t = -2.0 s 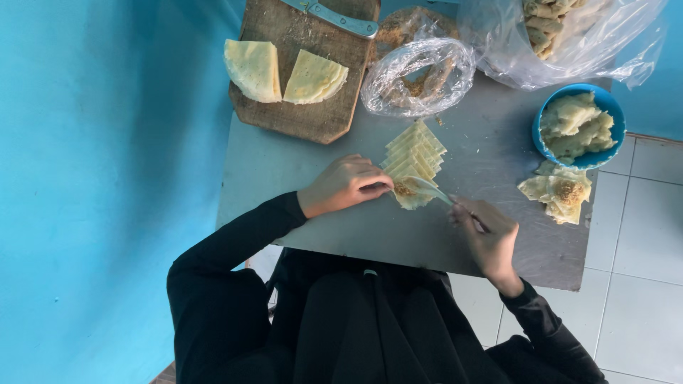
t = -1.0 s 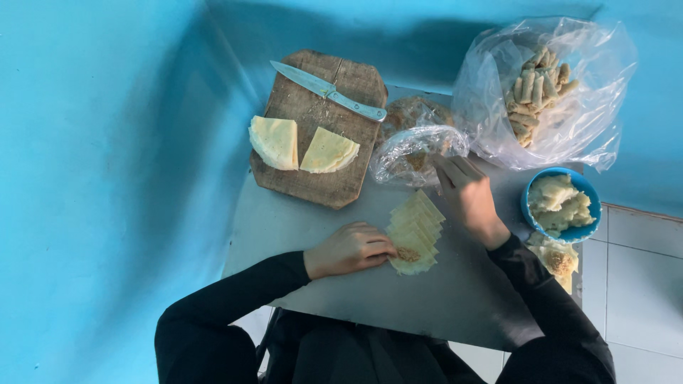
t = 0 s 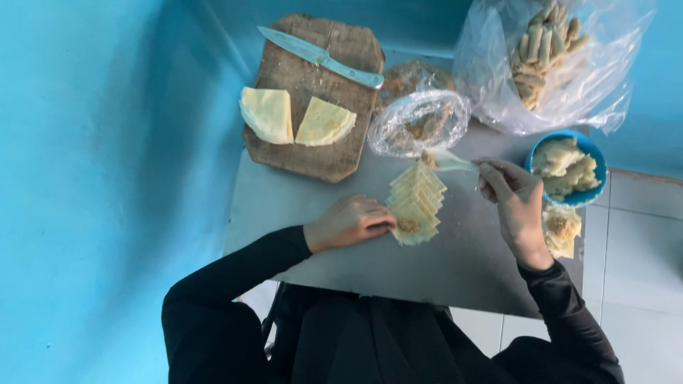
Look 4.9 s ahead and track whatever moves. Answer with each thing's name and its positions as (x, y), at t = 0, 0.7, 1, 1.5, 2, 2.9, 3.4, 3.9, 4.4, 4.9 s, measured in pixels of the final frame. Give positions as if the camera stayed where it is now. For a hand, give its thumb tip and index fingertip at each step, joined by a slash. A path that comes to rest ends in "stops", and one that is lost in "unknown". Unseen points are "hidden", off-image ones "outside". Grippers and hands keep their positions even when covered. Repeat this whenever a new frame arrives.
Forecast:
small pale plastic spoon: (451, 163) (443, 241) (447, 242) (447, 230) (447, 231) (449, 116) stops
thin pale yellow pastry wrapper: (413, 227) (473, 298) (476, 295) (464, 272) (460, 261) (488, 236) (473, 219) (458, 215) (482, 210) (468, 209)
left hand: (388, 232)/(391, 225) (447, 298)/(451, 293) (448, 294)/(451, 289) (437, 272)/(442, 266) (434, 261)/(437, 254) (472, 237)/(477, 229) (448, 230)/(462, 223) (433, 226)/(449, 216) (457, 217)/(474, 211) (444, 222)/(459, 209)
right hand: (485, 169)/(475, 164) (508, 300)/(503, 291) (519, 313)/(515, 302) (504, 275)/(500, 265) (512, 261)/(503, 250) (513, 246)/(509, 231) (488, 222)/(487, 212) (471, 222)/(470, 210) (501, 218)/(502, 207) (492, 226)/(474, 214)

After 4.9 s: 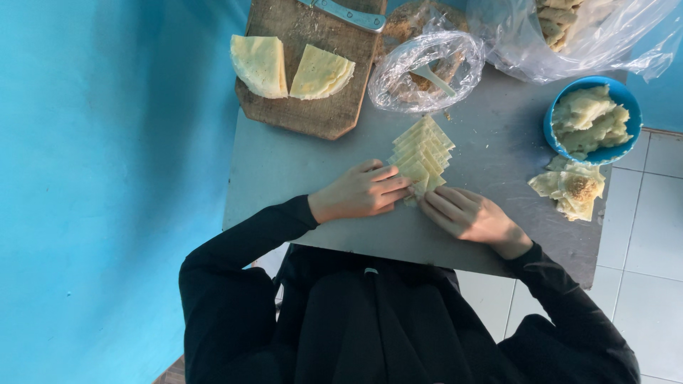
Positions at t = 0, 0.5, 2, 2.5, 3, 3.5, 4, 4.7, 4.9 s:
thin pale yellow pastry wrapper: (416, 190) (443, 208) (435, 196) (440, 195) (464, 207) (457, 210) (454, 213) (448, 213) (450, 198)
left hand: (392, 204)/(407, 190) (433, 225)/(426, 215) (420, 211)/(426, 198) (423, 207)/(426, 196) (444, 218)/(448, 206) (446, 215)/(439, 206) (446, 214)/(433, 207) (434, 217)/(436, 207) (436, 210)/(435, 196)
right hand: (441, 208)/(420, 196) (453, 218)/(457, 208) (437, 206)/(447, 195) (452, 210)/(455, 196) (479, 224)/(482, 207) (469, 215)/(476, 209) (469, 217)/(483, 212) (466, 216)/(470, 206) (469, 210)/(473, 196)

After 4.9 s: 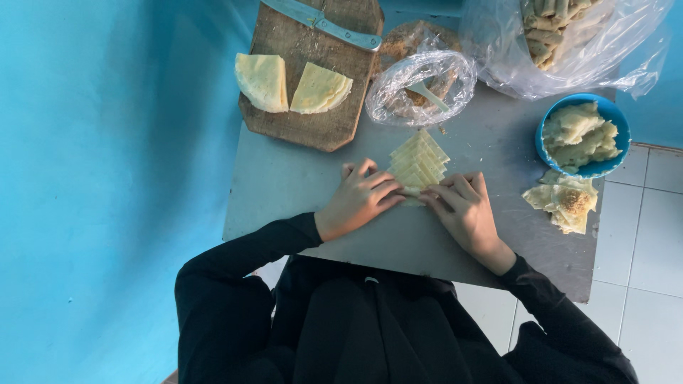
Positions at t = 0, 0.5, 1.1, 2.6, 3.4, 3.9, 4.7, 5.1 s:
thin pale yellow pastry wrapper: (411, 192) (410, 173) (386, 184) (400, 142) (363, 87) (410, 11) hidden hidden
left hand: (399, 202)/(398, 189) (400, 175)/(396, 170) (380, 186)/(377, 175) (392, 155)/(395, 139) (335, 130)/(337, 114) (353, 102)/(357, 86) outside outside
right hand: (427, 202)/(430, 190) (429, 176)/(437, 172) (395, 196)/(394, 181) (411, 155)/(409, 140) (370, 97)/(369, 80) (422, 17)/(426, 3) outside outside

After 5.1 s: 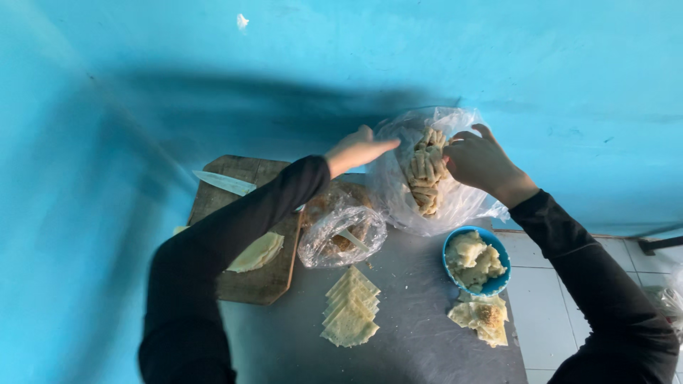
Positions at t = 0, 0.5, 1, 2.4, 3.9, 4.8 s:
large clear plastic bag of rolled pastries: (434, 172) (437, 178) (448, 182) (445, 209) (440, 254) (452, 251)
left hand: (410, 138)/(374, 133) (427, 151)/(399, 153) (430, 132)/(426, 131) (432, 161)/(420, 151) (416, 254)/(381, 170) (434, 216)/(398, 161)
right hand: (451, 159)/(449, 162) (451, 180)/(470, 189) (485, 205)/(495, 201) (513, 181)/(526, 180) (543, 301)/(517, 277) outside

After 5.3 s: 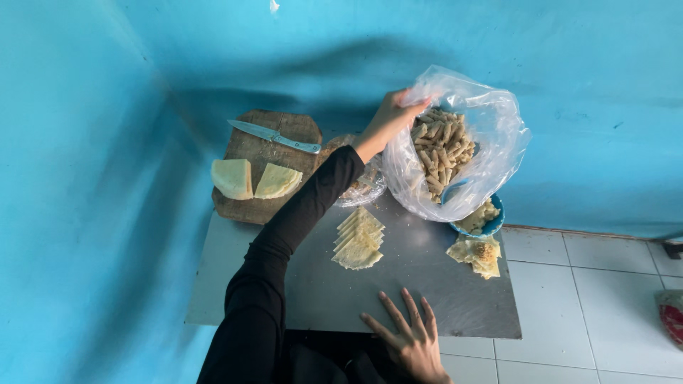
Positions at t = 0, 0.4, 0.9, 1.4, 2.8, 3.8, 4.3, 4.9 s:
small pale plastic spoon: (368, 185) (368, 185) (368, 185) (368, 185) (358, 184) (356, 186) (355, 181) (358, 198)
large clear plastic bag of rolled pastries: (451, 146) (449, 162) (457, 148) stops
left hand: (442, 95)/(428, 77) (441, 112)/(419, 74) (335, 209)/(338, 192) (329, 258)/(332, 250) (330, 211)/(326, 189) (322, 194)/(329, 161) (325, 216)/(320, 168) (321, 207)/(321, 172)
right hand: (373, 333)/(364, 312) (367, 349)/(358, 327) (381, 305)/(374, 284) (364, 243)/(360, 236) (372, 211)/(366, 180) (350, 201)/(354, 182) (361, 199)/(354, 182) (359, 201)/(357, 194)

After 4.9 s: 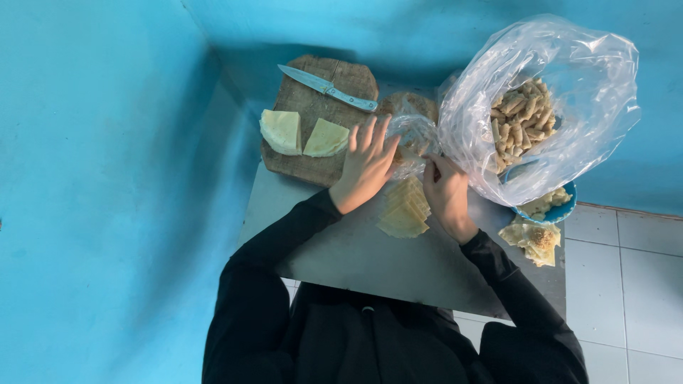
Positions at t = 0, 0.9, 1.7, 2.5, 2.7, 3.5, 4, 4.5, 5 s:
small pale plastic spoon: (420, 158) (426, 226) (413, 225) (422, 226) (422, 232) (399, 149) stops
thin pale yellow pastry wrapper: (402, 222) (402, 222) (402, 222) (403, 227) (403, 227) (407, 228) (408, 231) (406, 234) (405, 236)
left hand: (392, 167)/(397, 135) (375, 233)/(376, 227) (379, 231)/(384, 223) (382, 235)/(386, 229) (382, 236)/(386, 230) (385, 233)/(387, 225) (391, 232)/(400, 214) (381, 240)/(397, 229) (379, 242)/(398, 229)
right hand: (429, 163)/(427, 157) (451, 233)/(445, 225) (446, 249)/(439, 236) (446, 249)/(443, 235) (450, 242)/(443, 233) (419, 191)/(423, 168) (430, 236)/(427, 225) (415, 238)/(408, 221) (421, 246)/(408, 229)

